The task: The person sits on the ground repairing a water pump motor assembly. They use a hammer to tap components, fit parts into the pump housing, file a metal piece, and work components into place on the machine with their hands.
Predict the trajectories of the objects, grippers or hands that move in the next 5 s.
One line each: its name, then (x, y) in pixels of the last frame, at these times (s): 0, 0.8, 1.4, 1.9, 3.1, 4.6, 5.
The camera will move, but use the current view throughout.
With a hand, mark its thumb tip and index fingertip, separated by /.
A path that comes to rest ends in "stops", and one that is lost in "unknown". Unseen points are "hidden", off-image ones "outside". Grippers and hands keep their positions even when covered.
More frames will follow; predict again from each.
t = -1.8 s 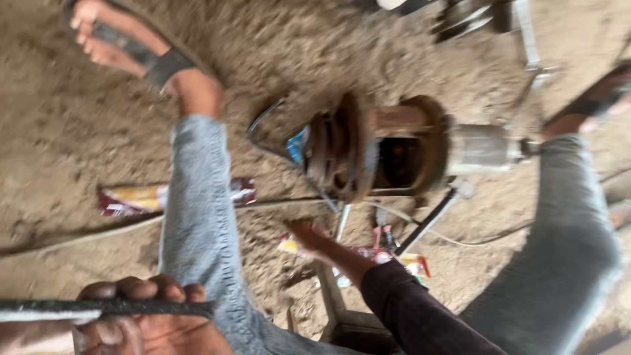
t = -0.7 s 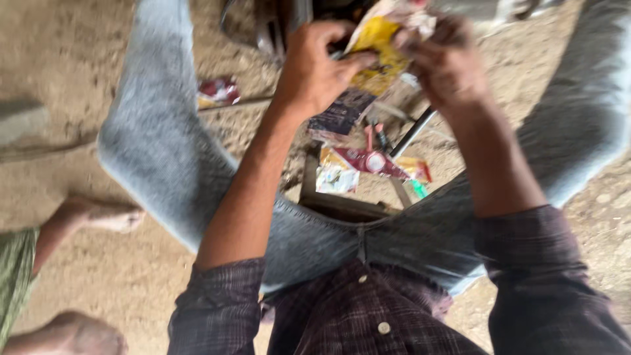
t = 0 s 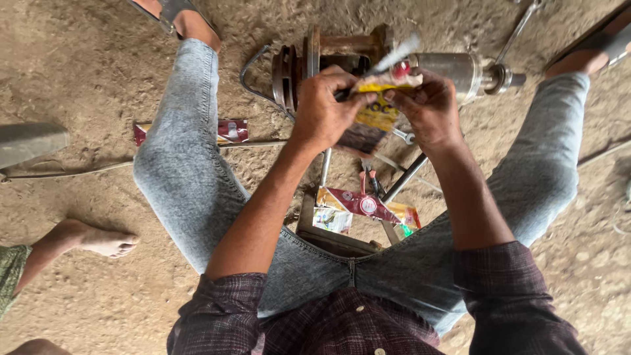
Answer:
dark braided packing rope strip: (383, 63) (383, 54) (385, 56) (372, 58) (367, 61) (361, 62) (363, 67)
yellow and purple grease pouch: (375, 113) (365, 120) (364, 142) (375, 121) (364, 134) (354, 121) (354, 133)
left hand: (373, 96)/(367, 89) (368, 90)/(366, 80) (368, 87)/(365, 85) (364, 94)/(357, 85) (367, 92)/(360, 83) (356, 91)/(351, 85) (359, 93)/(354, 89)
right hand: (387, 97)/(388, 83) (382, 92)/(384, 80) (382, 92)/(383, 82) (381, 95)/(379, 86) (378, 93)/(376, 79) (374, 94)/(379, 64) (374, 92)/(379, 65)

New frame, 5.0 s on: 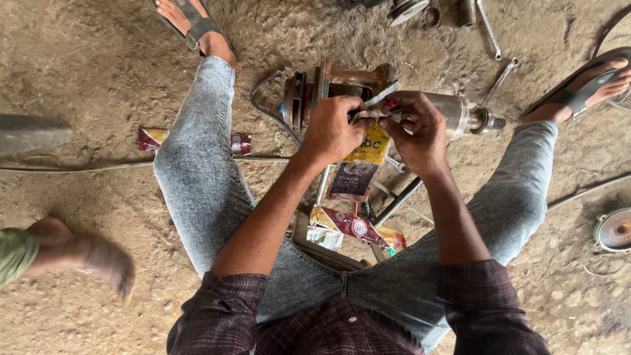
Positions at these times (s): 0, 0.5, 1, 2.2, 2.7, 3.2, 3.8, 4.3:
dark braided packing rope strip: (376, 99) (374, 105) (346, 83) (364, 115) (364, 116) (354, 117) (353, 111) (355, 122)
yellow and purple grease pouch: (363, 156) (361, 157) (342, 202) (348, 205) stops
left hand: (370, 120)/(366, 117) (368, 123)/(367, 119) (344, 103)/(345, 97) (352, 105)/(352, 91) (356, 106)/(357, 99) (365, 118)/(364, 108) (358, 115)/(357, 106) (361, 125)/(361, 115)
right hand: (383, 122)/(390, 99) (383, 123)/(391, 103) (360, 156)/(364, 130) (385, 127)/(386, 116) (378, 130)/(377, 119) (364, 136)/(364, 115) (369, 133)/(369, 121) (370, 136)/(373, 118)

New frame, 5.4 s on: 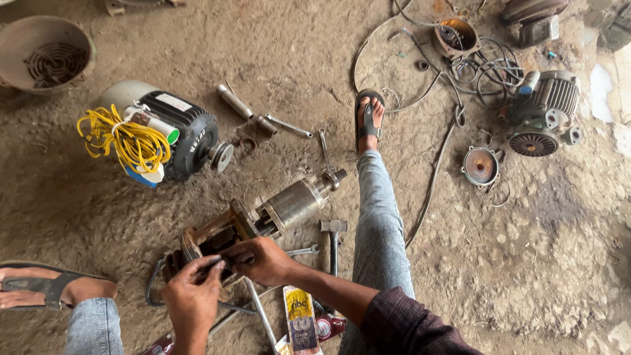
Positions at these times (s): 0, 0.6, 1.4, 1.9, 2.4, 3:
dark braided packing rope strip: (219, 264) (224, 257) (264, 248) (252, 235) (267, 257) (232, 250)
left hand: (220, 265)/(216, 258) (230, 255)/(218, 249) (178, 238)/(175, 242) unknown
right hand: (236, 269)/(225, 256) (251, 259)/(245, 249) (250, 227)/(247, 221) (245, 233)/(243, 229) (246, 242)/(245, 241) (221, 254)/(221, 245)

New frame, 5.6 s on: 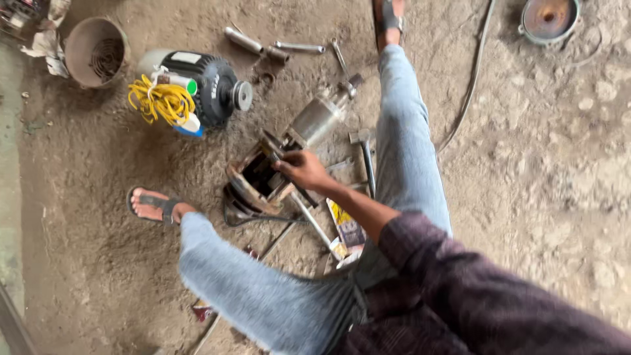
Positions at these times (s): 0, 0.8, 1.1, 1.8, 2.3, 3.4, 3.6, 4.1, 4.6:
dark braided packing rope strip: (290, 174) (290, 164) (290, 161) (280, 175) (278, 193) (270, 186) (259, 187) (251, 188) (239, 180)
right hand: (276, 166)/(281, 168) (297, 164)/(299, 163) (293, 163)/(295, 168) (287, 183)/(286, 180) (276, 186)/(271, 180) (279, 186)/(281, 186) (283, 200)/(284, 199) (280, 195)/(286, 202) (278, 168)/(264, 153)

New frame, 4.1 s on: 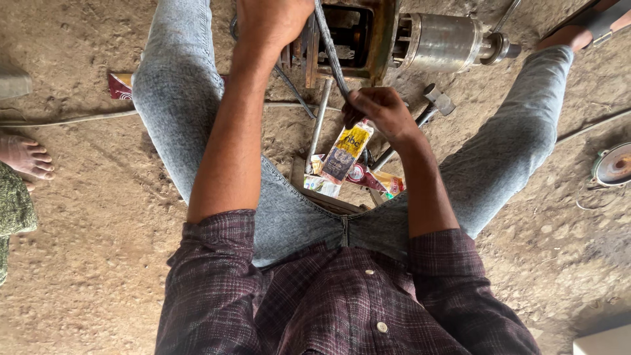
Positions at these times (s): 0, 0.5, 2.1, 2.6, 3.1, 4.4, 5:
dark braided packing rope strip: (330, 49) (343, 33) hidden hidden hidden hidden hidden
right hand: (352, 94)/(346, 104) (384, 68)/(394, 37) (371, 83)/(371, 71) (355, 127)/(369, 116) (339, 139)/(350, 125) (326, 140)/(331, 124) (323, 144)/(327, 128)

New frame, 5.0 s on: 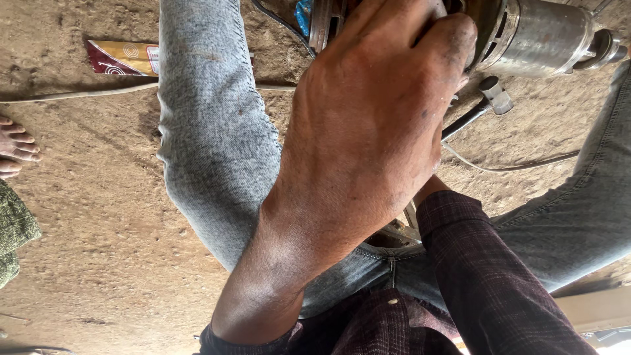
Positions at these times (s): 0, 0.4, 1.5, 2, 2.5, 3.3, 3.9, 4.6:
dark braided packing rope strip: hidden hidden hidden hidden (480, 197) (489, 263) (438, 218) (465, 190)
left hand: (440, 74)/(459, 32) (446, 75)/(468, 31) (442, 65)/(451, 32) (458, 96)/(461, 83) (479, 164)/(487, 149) (479, 251)/(473, 220) (459, 198)/(447, 171) (446, 154)/(428, 127)
right hand: (355, 139)/(361, 120) (354, 139)/(359, 120) (357, 130)/(359, 109) (387, 135)/(388, 114) (488, 171)/(470, 166) (468, 254)/(484, 227) (416, 266)/(452, 233) (471, 222)/(510, 227)

